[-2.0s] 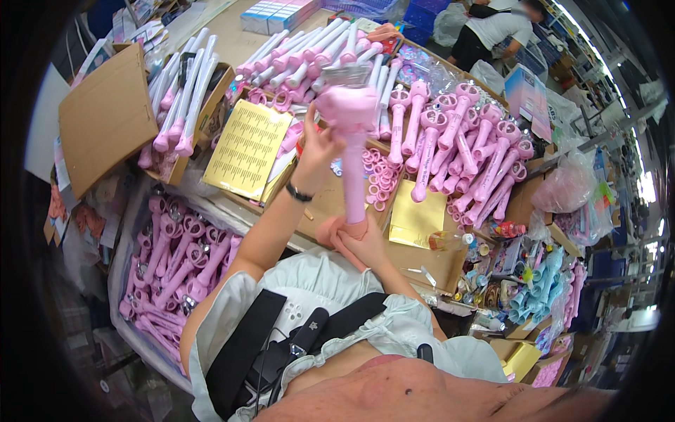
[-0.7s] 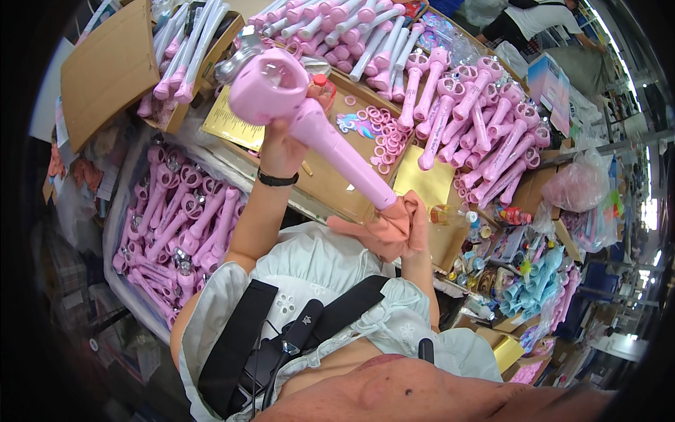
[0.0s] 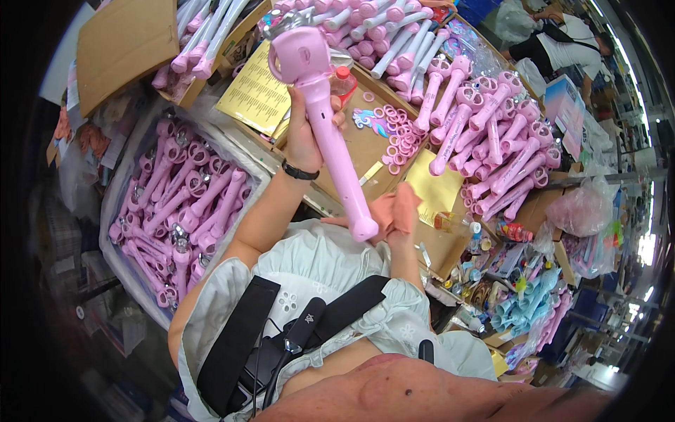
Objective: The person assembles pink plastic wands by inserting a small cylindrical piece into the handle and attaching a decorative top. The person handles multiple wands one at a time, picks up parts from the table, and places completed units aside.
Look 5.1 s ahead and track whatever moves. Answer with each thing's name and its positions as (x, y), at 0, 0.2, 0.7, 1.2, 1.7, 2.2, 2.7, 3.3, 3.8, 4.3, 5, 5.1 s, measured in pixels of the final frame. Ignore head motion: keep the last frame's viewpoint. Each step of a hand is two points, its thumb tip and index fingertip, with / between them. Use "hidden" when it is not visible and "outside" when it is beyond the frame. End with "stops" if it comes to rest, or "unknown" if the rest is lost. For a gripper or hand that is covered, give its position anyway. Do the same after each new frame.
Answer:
pink wand with silver crown: (322, 118) (330, 120) (357, 180) (375, 173) (372, 198) (373, 192) (365, 195) (358, 194) (362, 194) (352, 183) (283, 171) (284, 173)
orange cloth: (392, 213) (428, 184) (411, 141) (395, 187) (421, 172) (420, 186) (411, 185) (386, 199) (415, 184) (385, 193) (368, 146) (368, 146)
left hand: (286, 92)/(331, 94) (326, 88)/(350, 101) (376, 166)/(379, 150) (374, 192)/(369, 150) (365, 192)/(383, 184) (382, 217)/(374, 162) (373, 184)/(385, 191) (374, 194)/(381, 174) (363, 172)/(383, 201) (369, 183)/(362, 145) (269, 138)/(304, 155) (270, 140)/(305, 158)
right hand: (410, 196)/(398, 191) (451, 184)/(441, 171) (391, 148)/(392, 140) (387, 169)/(392, 163) (435, 160)/(429, 132) (425, 156)/(426, 139) (429, 160)/(418, 162) (373, 181)/(400, 159) (438, 163)/(426, 163) (415, 161)/(405, 162) (421, 245)/(426, 242) (422, 252)/(427, 249)

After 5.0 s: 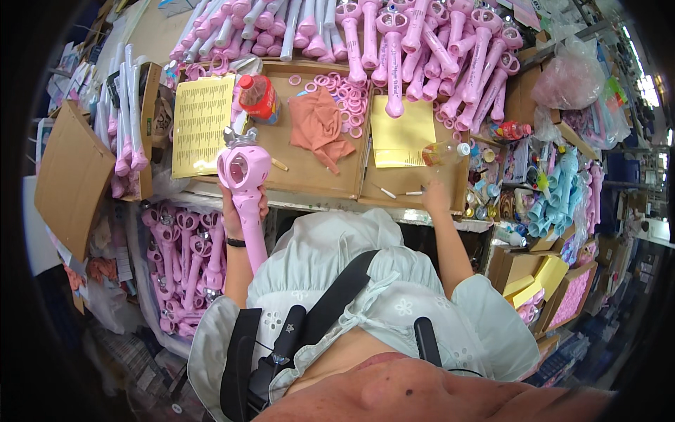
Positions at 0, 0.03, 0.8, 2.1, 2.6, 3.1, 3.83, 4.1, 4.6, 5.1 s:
pink wand with silver crown: (247, 203) (250, 203) (263, 209) (256, 219) (253, 216) (258, 202) (285, 185) (272, 207) (253, 276) (233, 332)
small metal blade: (424, 189) (425, 191) (431, 185) (414, 141) (390, 160) (400, 228) (402, 258) (436, 233) (421, 196) (365, 267)
left hand: (218, 183)/(257, 176) (221, 184)/(259, 179) (240, 180)/(277, 184) (230, 197)/(264, 195) (232, 197)/(262, 202) (244, 173)/(272, 187) (281, 150)/(303, 178) (259, 177)/(289, 187) (227, 260)/(256, 254) (213, 320)/(232, 319)
right hand: (424, 188)/(427, 183) (429, 194)/(433, 188) (436, 193)/(441, 186) (414, 144)/(410, 145) (388, 160)/(385, 160) (398, 233)/(395, 233) (400, 262)/(398, 261) (435, 238)/(432, 238) (418, 206)/(417, 206) (360, 277)/(360, 277)

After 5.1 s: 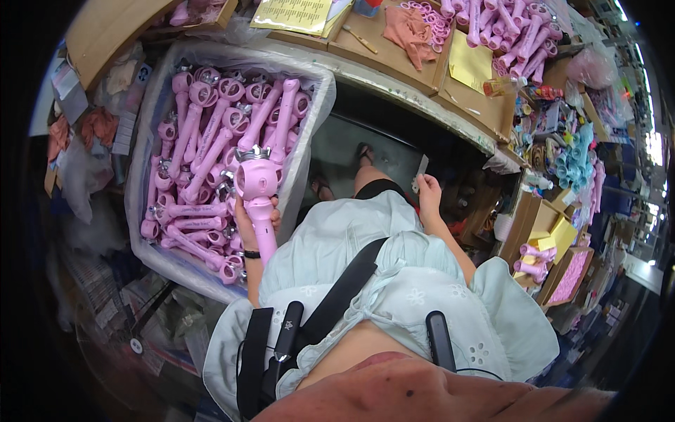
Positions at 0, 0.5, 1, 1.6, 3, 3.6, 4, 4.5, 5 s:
pink wand with silver crown: (259, 213) (257, 212) (280, 196) (382, 120) (427, 50) (436, 49) (435, 46) (430, 44) (428, 42)
small metal blade: (422, 169) (404, 172) (423, 177) (462, 113) (466, 16) (461, 24) (463, 23) (456, 21) (466, 16)
left hand: (237, 193)/(267, 192) (234, 192)/(264, 195) (255, 172)/(290, 181) (356, 89)/(395, 102) (427, 22)/(436, 42) (434, 21)/(441, 40) (431, 19)/(442, 40) (421, 14)/(441, 38) (419, 13)/(440, 36)
right hand: (420, 175)/(418, 177) (402, 178)/(400, 180) (420, 182)/(418, 184) (465, 122)/(465, 118) (474, 38)/(478, 20) (477, 37)/(480, 19) stops

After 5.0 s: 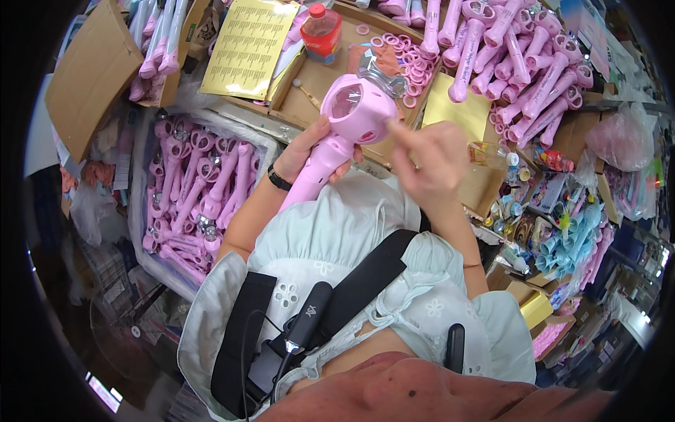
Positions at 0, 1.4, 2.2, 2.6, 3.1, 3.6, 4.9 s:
pink wand with silver crown: (330, 155) (330, 155) (304, 168) (306, 179) (307, 179) (316, 170) (249, 91)
small metal blade: (382, 117) (448, 71) (456, 112) (410, 121) (352, 157) (442, 177) (442, 177)
left hand: (318, 113)/(359, 134) (321, 112)/(358, 131) (282, 126)/(341, 136) (281, 146)/(342, 161) (281, 146)/(341, 160) (301, 132)/(348, 149) (176, 88)/(226, 35)
right hand: (403, 145)/(397, 129) (432, 114)/(436, 96) (456, 124)/(453, 106) (423, 145)/(429, 130) (404, 159)/(393, 143) (454, 155)/(460, 146) (374, 147)/(378, 142)

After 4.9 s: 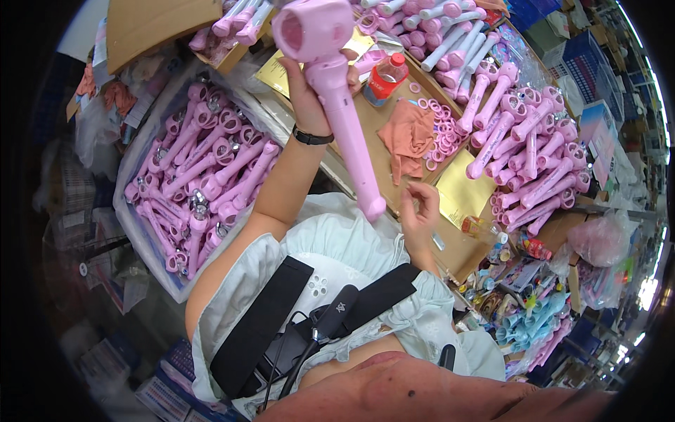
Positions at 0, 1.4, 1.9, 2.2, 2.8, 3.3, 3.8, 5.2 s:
pink wand with silver crown: (337, 103) (350, 115) (414, 150) (416, 155) (423, 154) (431, 171) (421, 170) (503, 154)
left hand: (276, 62)/(340, 45) (286, 87)/(344, 67) (411, 151)/(404, 117) (426, 177)/(428, 140) (402, 191)/(408, 165) (411, 154)/(426, 124) (424, 146)/(412, 80) (307, 55)/(342, 43)
right hand: (403, 193)/(409, 190) (413, 213)/(403, 194) (398, 208)/(410, 194) (396, 211)/(407, 199) (400, 211)/(409, 202) (403, 224)/(416, 217) (400, 227)/(414, 216) (435, 177)/(455, 173)

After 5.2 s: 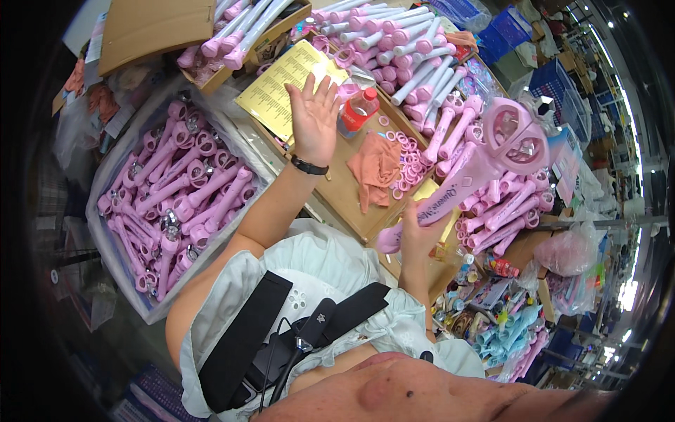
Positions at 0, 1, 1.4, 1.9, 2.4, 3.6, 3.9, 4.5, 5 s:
pink wand with silver crown: (466, 179) (446, 177) (379, 171) (388, 168) (494, 238) (392, 218) (386, 215) (461, 188) (391, 202)
left hand: (291, 86)/(322, 76) (288, 91)/(319, 71) (288, 99)/(318, 75) (401, 190)/(399, 159) (275, 151)/(284, 146) (392, 251)/(399, 230) (388, 249)/(395, 222) (287, 135)/(306, 114) (307, 135)/(322, 116)
right hand: (402, 203)/(421, 199) (398, 223)/(417, 206) (369, 225)/(382, 200) (366, 233)/(373, 210) (454, 250)/(467, 242) (357, 270)/(366, 257) (355, 267)/(365, 253) (396, 218)/(414, 204) (381, 267)/(374, 242)

